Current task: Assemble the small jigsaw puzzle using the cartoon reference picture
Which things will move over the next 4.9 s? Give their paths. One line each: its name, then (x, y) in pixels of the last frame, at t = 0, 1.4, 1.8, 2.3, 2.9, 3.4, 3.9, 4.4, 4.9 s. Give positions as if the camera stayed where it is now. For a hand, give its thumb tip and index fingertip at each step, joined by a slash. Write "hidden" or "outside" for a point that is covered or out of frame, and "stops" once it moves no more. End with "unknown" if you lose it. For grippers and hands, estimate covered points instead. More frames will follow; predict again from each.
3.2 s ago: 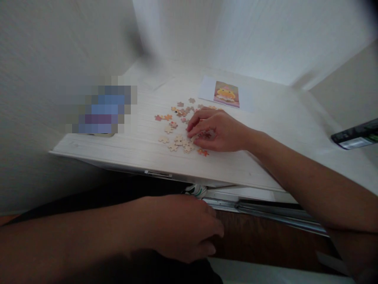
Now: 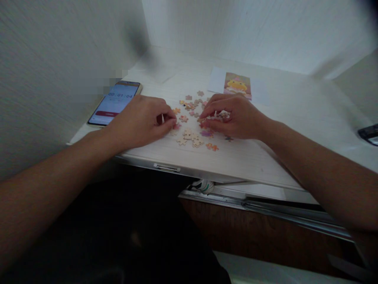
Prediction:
left hand: (174, 122)/(175, 123) (186, 134)/(187, 136) (186, 132)/(190, 134) (184, 130)/(190, 132) (180, 127)/(186, 127) (177, 130)/(177, 130) (182, 133)/(183, 132) (181, 131)/(184, 131) (169, 126)/(175, 116)
right hand: (206, 127)/(201, 123) (203, 133)/(197, 138) (203, 133)/(198, 134) (204, 133)/(198, 136) (204, 133)/(199, 135) (204, 131)/(195, 133) (203, 128)/(199, 131) (207, 129)/(195, 131) (201, 134)/(192, 135)

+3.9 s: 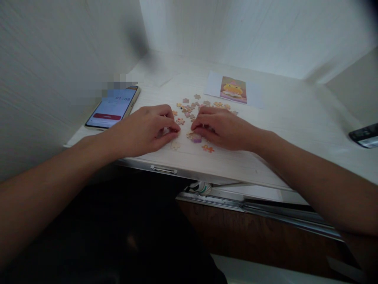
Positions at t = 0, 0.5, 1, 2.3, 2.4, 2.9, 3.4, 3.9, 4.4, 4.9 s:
left hand: (177, 135)/(178, 134) (176, 134)/(180, 133) (165, 129)/(171, 119) (177, 132)/(183, 130) (177, 132)/(183, 130) (168, 131)/(172, 130) (162, 139)/(164, 133) (166, 137)/(167, 140) (167, 136)/(169, 138) (177, 135)/(181, 125)
right hand: (198, 130)/(195, 133) (202, 132)/(190, 134) (196, 136)/(187, 138) (197, 128)/(188, 131) (197, 128)/(188, 131) (193, 140)/(184, 138) (189, 161)/(182, 161) (190, 157)/(181, 156) (192, 151)/(181, 151) (196, 127)/(187, 126)

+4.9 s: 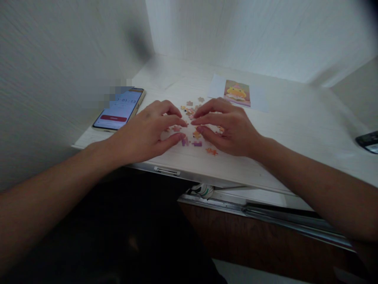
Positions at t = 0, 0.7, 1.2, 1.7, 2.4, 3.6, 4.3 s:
pile of small jigsaw pieces: (196, 125) (198, 125) (200, 125) (206, 125) (207, 124) (206, 123) (210, 128)
left hand: (183, 138)/(186, 128) (192, 147)/(193, 116) (199, 149)/(199, 118) (208, 144)/(208, 116) unknown
right hand: (202, 130)/(193, 129) (202, 147)/(197, 114) (207, 123)/(201, 104) (210, 126)/(203, 107) (211, 128)/(206, 105) unknown

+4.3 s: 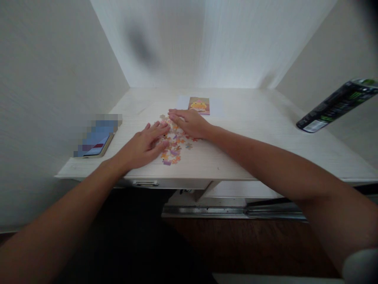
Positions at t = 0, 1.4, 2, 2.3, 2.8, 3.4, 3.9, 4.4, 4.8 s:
left hand: (167, 143)/(170, 128) (159, 136)/(164, 128) (168, 138)/(167, 123) (174, 151)/(172, 126) (169, 139)/(168, 123) (152, 130)/(158, 123) (154, 133)/(158, 128) (156, 138)/(160, 135) (158, 140)/(163, 136)
right hand: (170, 118)/(167, 115) (181, 125)/(175, 122) (176, 140)/(172, 119) (177, 146)/(173, 120) (180, 148)/(174, 119) (173, 141)/(168, 126) (176, 132)/(172, 131) (195, 112)/(197, 104) (194, 112)/(198, 113)

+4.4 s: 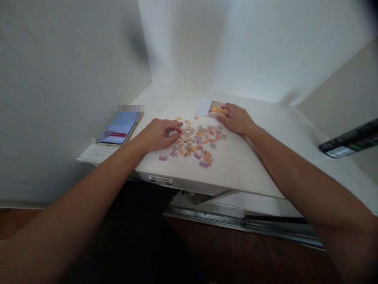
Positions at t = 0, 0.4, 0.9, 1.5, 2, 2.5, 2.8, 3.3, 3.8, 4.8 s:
cartoon reference picture sheet: (219, 110) (219, 109) (218, 111) (221, 110) (225, 110) (220, 102) (212, 87) (179, 71) (139, 92) hidden
left hand: (180, 137)/(182, 134) (183, 140)/(186, 136) (186, 137)/(181, 123) (196, 133)/(175, 122) (208, 97)/(184, 83) (191, 106)/(181, 109) (196, 103)/(185, 103) (161, 82)/(158, 80) (113, 97)/(89, 68) unknown
right hand: (218, 117)/(220, 109) (218, 117)/(220, 118) (221, 116)/(227, 116) (224, 117)/(235, 112) (233, 118)/(246, 108) (237, 106)/(240, 93) (231, 96)/(233, 87) (214, 102)/(213, 104) (174, 151)/(168, 130) (205, 123)/(198, 124)

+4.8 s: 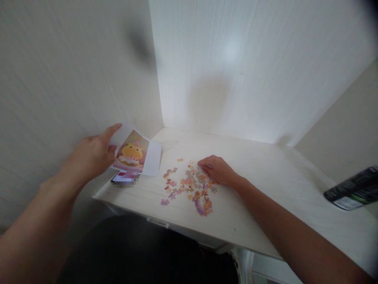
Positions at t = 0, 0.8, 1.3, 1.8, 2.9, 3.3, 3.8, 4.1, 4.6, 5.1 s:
cartoon reference picture sheet: hidden (141, 157) (150, 168) (139, 157) (204, 150) (206, 154) stops
right hand: (204, 166)/(198, 166) (209, 163)/(206, 161) (212, 160)/(208, 159) (213, 159)/(209, 159) (218, 153)/(215, 152) (215, 156)/(214, 154) (213, 159)/(213, 157) (212, 160)/(213, 158) (213, 159)/(214, 158) (216, 156)/(213, 156)

